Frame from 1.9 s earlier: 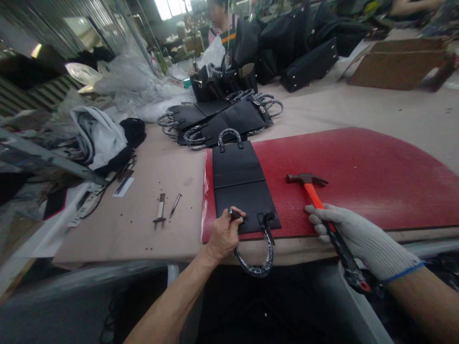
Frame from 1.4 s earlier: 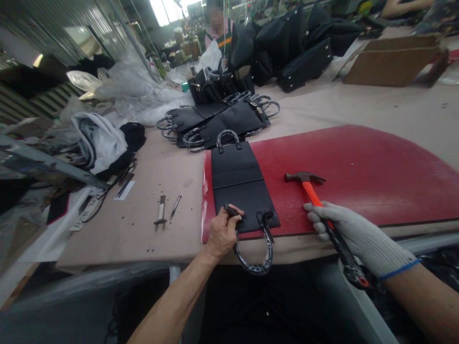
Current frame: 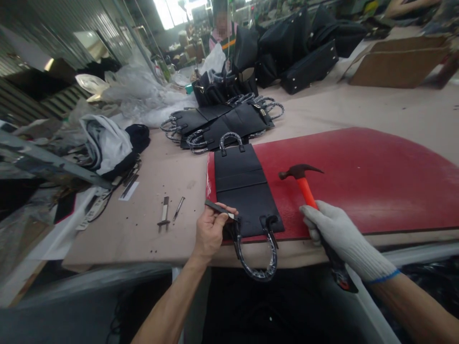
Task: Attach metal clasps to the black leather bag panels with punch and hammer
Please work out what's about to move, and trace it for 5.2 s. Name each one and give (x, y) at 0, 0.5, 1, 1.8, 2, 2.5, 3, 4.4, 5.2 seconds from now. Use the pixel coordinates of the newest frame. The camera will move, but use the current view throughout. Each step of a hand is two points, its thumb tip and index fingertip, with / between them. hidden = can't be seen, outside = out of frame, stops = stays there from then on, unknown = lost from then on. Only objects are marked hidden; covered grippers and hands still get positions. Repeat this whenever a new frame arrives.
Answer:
claw hammer with orange and black handle: (314, 210) (314, 210) (313, 210) (314, 209) (315, 209) (314, 210) (318, 212) hidden (276, 205)
flat steel punch: (220, 209) (230, 213) (230, 213) (231, 213) (232, 213) (234, 215) (237, 214) (244, 215) (233, 216)
left hand: (229, 211)/(226, 208) (237, 216)/(240, 213) (237, 215)/(240, 214) (238, 215)/(240, 214) (238, 215)/(241, 214) (240, 218)/(244, 216) (241, 219)/(246, 216) (245, 221)/(250, 217) (241, 219)/(244, 217)

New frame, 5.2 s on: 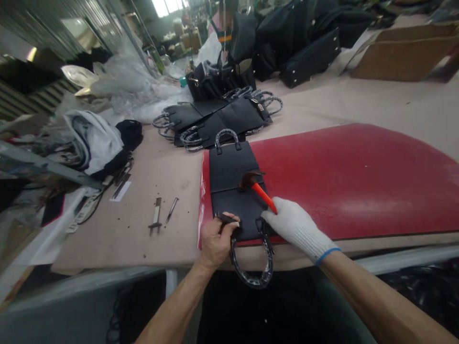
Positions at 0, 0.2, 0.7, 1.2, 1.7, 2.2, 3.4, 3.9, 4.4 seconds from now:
claw hammer with orange and black handle: (273, 206) (272, 207) (271, 207) (271, 208) (271, 208) (273, 206) (306, 234) (280, 211) (266, 199)
flat steel punch: (227, 219) (233, 231) (231, 217) (231, 217) (234, 220) (238, 219) (241, 223) hidden hidden
left hand: (235, 223)/(238, 220) (237, 230)/(242, 228) (236, 219)/(239, 217) (237, 220)/(239, 217) (240, 222)/(243, 219) (242, 222)/(245, 219) (246, 225)/(251, 224) unknown
right hand: (266, 212)/(270, 214) (265, 211)/(270, 214) (265, 211)/(271, 215) (266, 212)/(271, 214) (265, 212)/(271, 215) (265, 210)/(272, 215) (306, 240)/(317, 248) unknown

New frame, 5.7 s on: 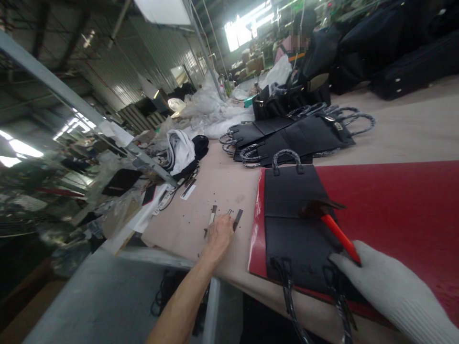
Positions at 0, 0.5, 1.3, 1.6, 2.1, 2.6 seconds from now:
thin round steel punch: (229, 213) (229, 218) (291, 246) (293, 247) (297, 253) (301, 258)
left hand: (231, 220)/(233, 224) (231, 217)/(229, 220) (304, 252)/(296, 250) (304, 252)/(298, 251) (301, 257)/(306, 257) (306, 266)/(314, 270)

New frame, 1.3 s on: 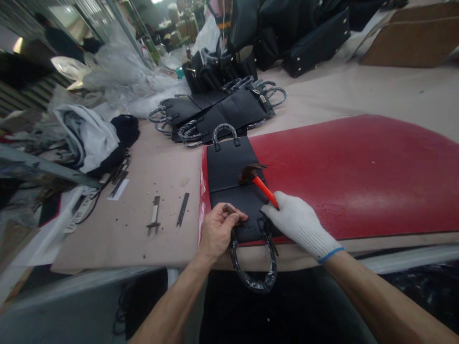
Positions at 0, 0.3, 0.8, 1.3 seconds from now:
thin round steel punch: (231, 210) (233, 210) (237, 214) (240, 218)
left hand: (241, 212)/(235, 212) (241, 212)/(237, 212) (240, 216)/(244, 215) (244, 222)/(250, 223)

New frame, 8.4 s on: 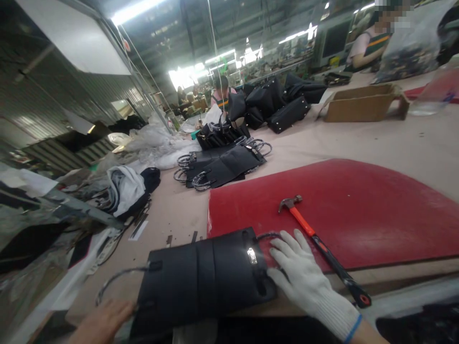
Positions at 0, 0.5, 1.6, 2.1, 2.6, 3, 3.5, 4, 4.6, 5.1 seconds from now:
two-pronged steel punch with crossbar: (169, 241) (169, 241) (169, 241) (169, 241) (166, 251) (186, 238) (203, 237) (204, 237) (205, 239) (210, 242)
black leather bag panel with metal clasp: (203, 277) (243, 212) (236, 214) stops
left hand: (127, 327)/(140, 315) (214, 183)/(212, 177) (228, 252)/(222, 238) (173, 245)/(171, 245) (172, 256)/(166, 260) (196, 241)/(198, 239) (214, 244)/(216, 240) (214, 244)/(217, 241) (216, 245)/(218, 242) (219, 249)/(222, 244)
right hand: (273, 265)/(271, 253) (268, 276)/(264, 276) (250, 247)/(251, 229) (249, 248)/(250, 231) (251, 252)/(249, 232) stops

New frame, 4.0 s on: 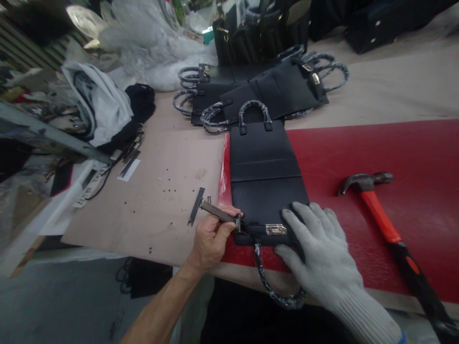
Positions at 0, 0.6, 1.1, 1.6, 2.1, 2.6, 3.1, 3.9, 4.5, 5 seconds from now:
claw hammer with orange and black handle: (394, 243) (394, 243) (394, 243) (394, 245) hidden hidden (389, 265) (429, 273) stops
two-pronged steel punch with crossbar: (221, 214) (223, 217) (233, 221) (239, 212) (247, 210) (247, 211) (244, 214) (241, 246) (246, 233) (251, 221)
black leather bag panel with metal clasp: (266, 179) (266, 179) (266, 179) (266, 179) (266, 179) (266, 179) (266, 179) (263, 183) (261, 193) (258, 202)
left hand: (233, 221)/(237, 217) (235, 223)/(239, 220) (240, 229)/(246, 225) (243, 229)/(248, 226) (245, 230)/(251, 228) (246, 230)/(251, 228) (243, 229)/(252, 226) (247, 243)/(252, 236) unknown
right hand: (283, 239)/(284, 213) (283, 240)/(284, 213) (284, 241)/(283, 215) (390, 240)/(389, 224) outside/(422, 265) unknown

